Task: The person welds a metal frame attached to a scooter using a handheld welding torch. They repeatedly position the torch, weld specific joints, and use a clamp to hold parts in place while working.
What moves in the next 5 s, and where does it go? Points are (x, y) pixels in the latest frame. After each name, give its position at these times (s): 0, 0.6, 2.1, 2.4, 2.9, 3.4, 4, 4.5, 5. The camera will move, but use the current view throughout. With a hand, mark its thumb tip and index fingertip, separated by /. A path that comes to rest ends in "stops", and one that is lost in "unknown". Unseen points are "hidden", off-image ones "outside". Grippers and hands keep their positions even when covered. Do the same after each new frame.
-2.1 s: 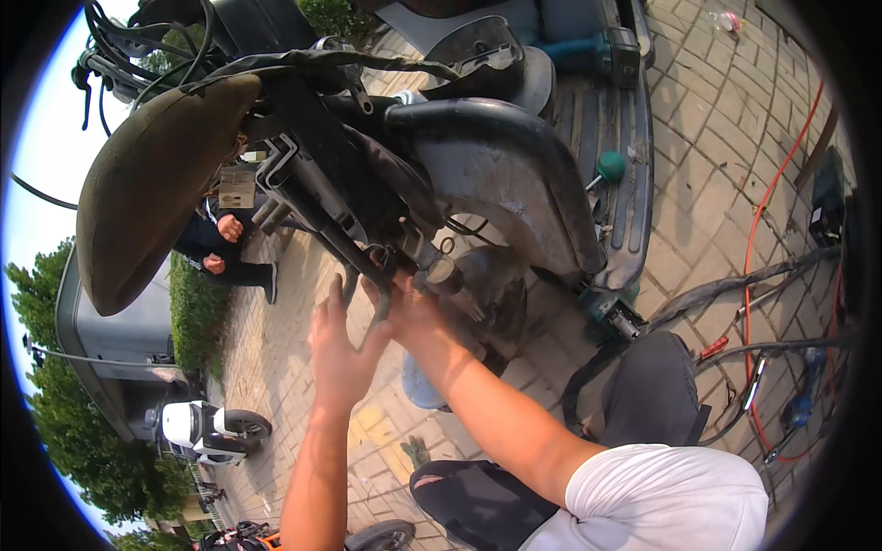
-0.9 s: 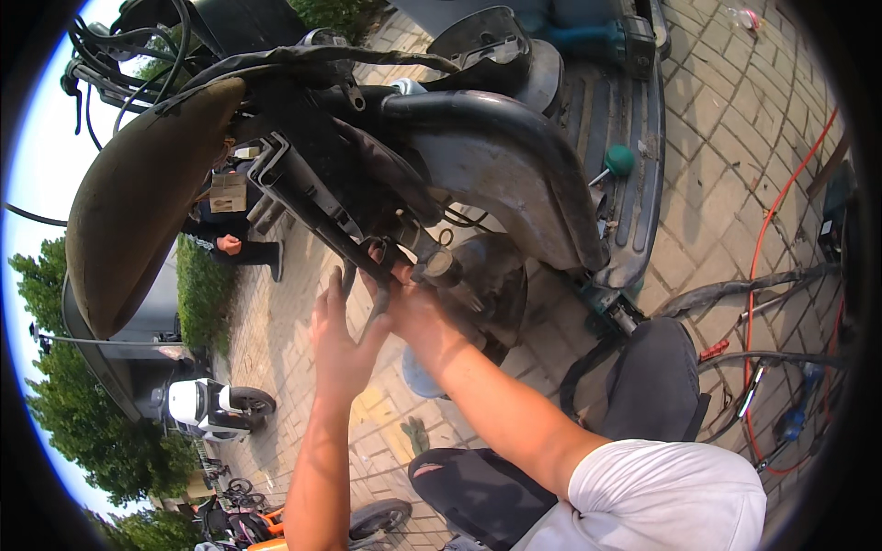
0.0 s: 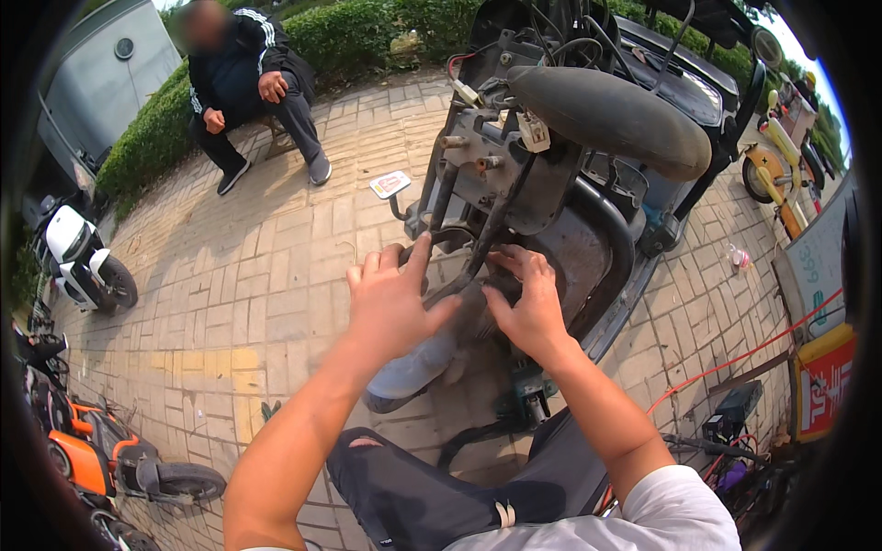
left hand: (451, 303)/(422, 237) (468, 302)/(432, 239) (467, 299)/(426, 235) (466, 300)/(422, 237) (469, 296)/(423, 231) (474, 301)/(441, 236) (428, 296)/(403, 233) (422, 272)/(405, 215) (381, 221)/(374, 185)
right hand: (491, 291)/(503, 249) (486, 321)/(482, 311) (478, 264)/(468, 246) (472, 263)/(461, 245) (469, 257)/(469, 243) (490, 278)/(479, 258) (576, 384)/(554, 364) (718, 416)/(717, 398) (579, 518)/(588, 515)

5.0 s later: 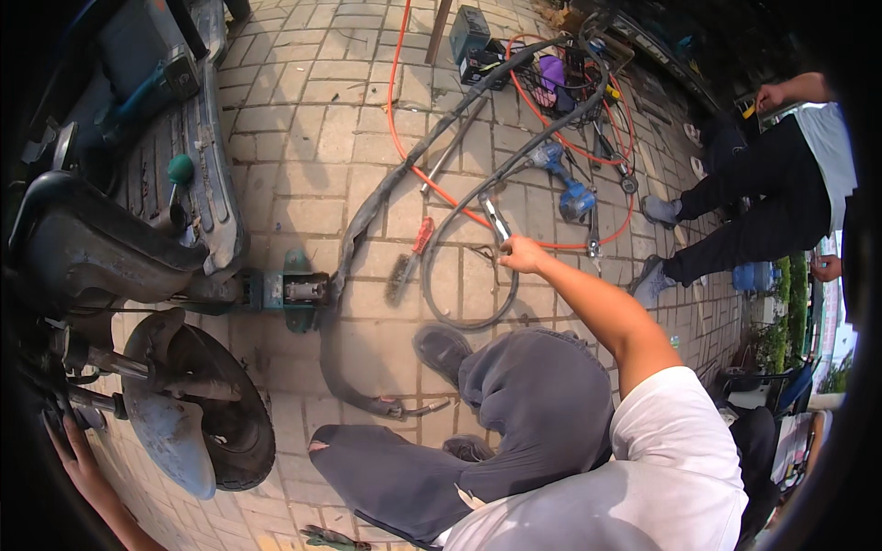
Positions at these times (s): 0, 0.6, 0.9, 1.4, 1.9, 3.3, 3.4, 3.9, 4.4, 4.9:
silver welding ground clamp: (496, 225) (505, 219) (505, 97) (150, 402) (125, 427) (131, 431) stops
black handheld welding torch: (393, 408) (393, 408) (393, 408) (393, 408) (393, 408) (393, 408) (393, 408) (393, 408) (393, 408) (408, 396)
left hand: (64, 418)/(49, 405) (74, 411)/(52, 405) (84, 389)/(50, 393) (62, 391)/(45, 387) (58, 411)/(43, 397) (71, 423)/(46, 405) (70, 419)/(44, 405) unknown
right hand: (499, 261)/(502, 248) (512, 240)/(515, 238) (491, 110)/(494, 103) (209, 417)/(217, 391) (167, 447)/(172, 427) (463, 263)/(468, 259) (453, 289)/(455, 277) (355, 399)/(347, 397) (264, 320)/(271, 314) (390, 375)/(381, 382)

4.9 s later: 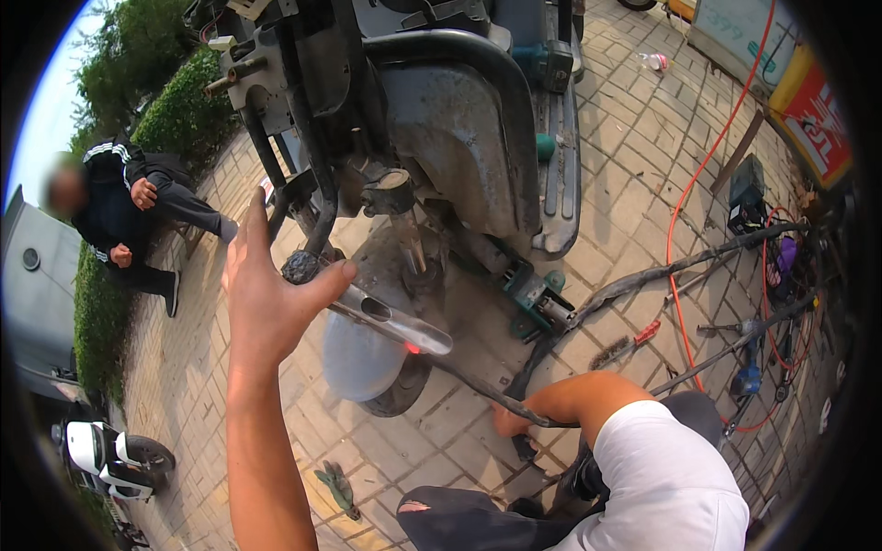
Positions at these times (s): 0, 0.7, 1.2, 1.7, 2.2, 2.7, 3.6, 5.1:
black handheld welding torch: (524, 445) (652, 290) (470, 251) (461, 247) (446, 225) (456, 162) (448, 198) (534, 362)
left hand: (342, 267)/(259, 196) (311, 267)/(241, 195) (338, 293)/(261, 218) (361, 298)/(277, 221) (368, 294)/(282, 218) (364, 289)/(282, 216) (362, 302)/(280, 234) (341, 265)/(275, 217)
right hand: (522, 419)/(510, 420) (634, 373)/(633, 334) (476, 314)/(474, 322) (457, 280)/(487, 319) (458, 256)/(482, 285) (469, 184)/(490, 208) (460, 211)/(498, 240) (532, 392)/(570, 390)

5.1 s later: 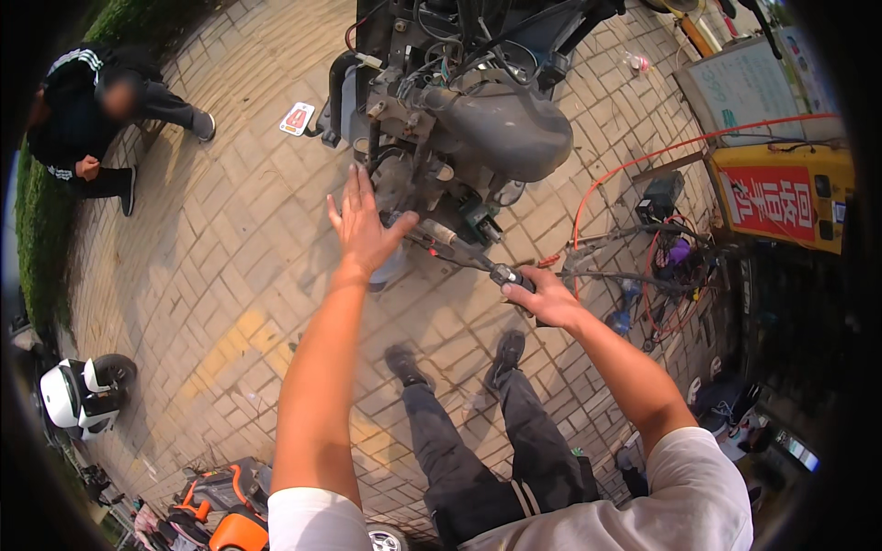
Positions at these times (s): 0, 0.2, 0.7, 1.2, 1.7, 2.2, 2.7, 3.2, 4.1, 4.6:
black handheld welding torch: (504, 277) (499, 282) (493, 283) (504, 241) (490, 207) (500, 189) (499, 189) (492, 190) (488, 256) (485, 280)
right hand: (504, 289)/(513, 290) (495, 293)/(507, 293) (486, 286)/(497, 296) (504, 233)/(506, 253) (490, 195)/(492, 221) (499, 174)/(510, 195) (500, 176)/(511, 196) (494, 181)/(503, 205) (495, 267)/(503, 279) (491, 296)/(494, 294)

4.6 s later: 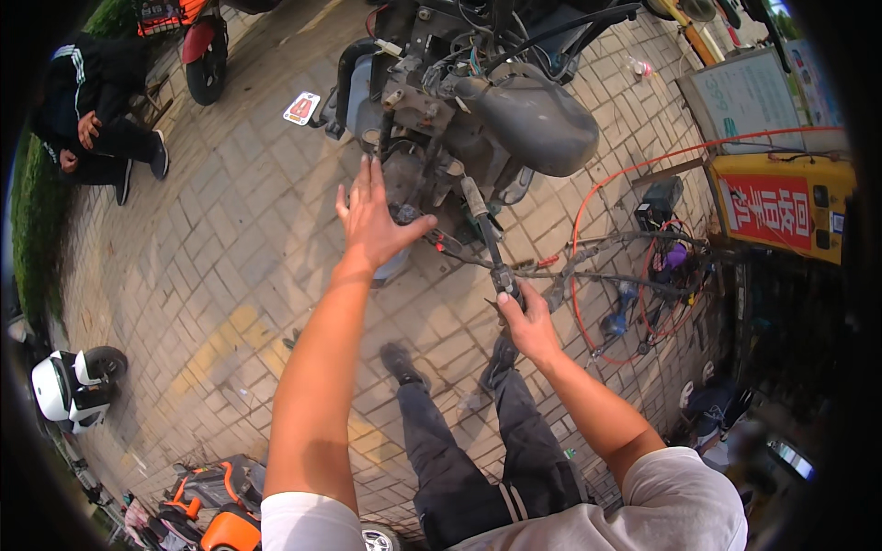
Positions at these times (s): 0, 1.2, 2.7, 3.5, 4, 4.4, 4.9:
silver welding ground clamp: (430, 234) (439, 230) (421, 207) (410, 192) (405, 186) stops
black handheld welding torch: (502, 278) (491, 294) stops
right hand: (498, 295)/(500, 293) (428, 258)/(426, 238) (396, 214)/(401, 215) (390, 222)/(421, 212) (390, 227)/(408, 213) (390, 223)/(404, 215) (388, 223)/(400, 215)

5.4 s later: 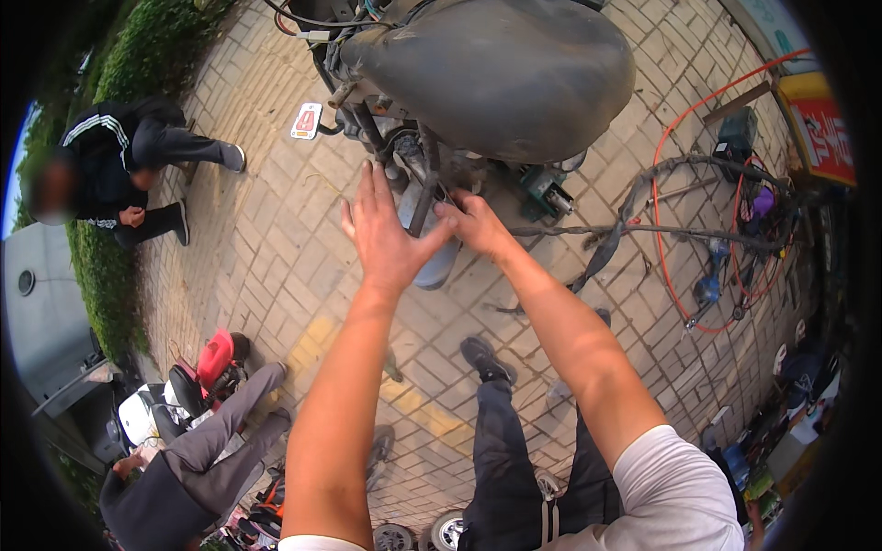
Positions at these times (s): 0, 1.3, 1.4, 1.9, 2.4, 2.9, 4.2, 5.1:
silver welding ground clamp: (425, 179) (435, 182) (433, 180) (438, 185) (429, 197) (410, 189) (403, 193) (393, 201)
left hand: (452, 222)/(378, 166) (451, 219)/(381, 165) (455, 220)/(383, 165) (452, 222)/(383, 167) (428, 217)/(361, 166) (422, 235)/(365, 160) (423, 262)/(393, 181) (415, 274)/(382, 183)
right hand: (435, 207)/(443, 213) (440, 222)/(443, 214) (435, 219)/(446, 209) (433, 218)/(449, 200) (412, 216)/(416, 205) (411, 215)/(416, 201) (420, 196)/(405, 195) (408, 205)/(388, 204)

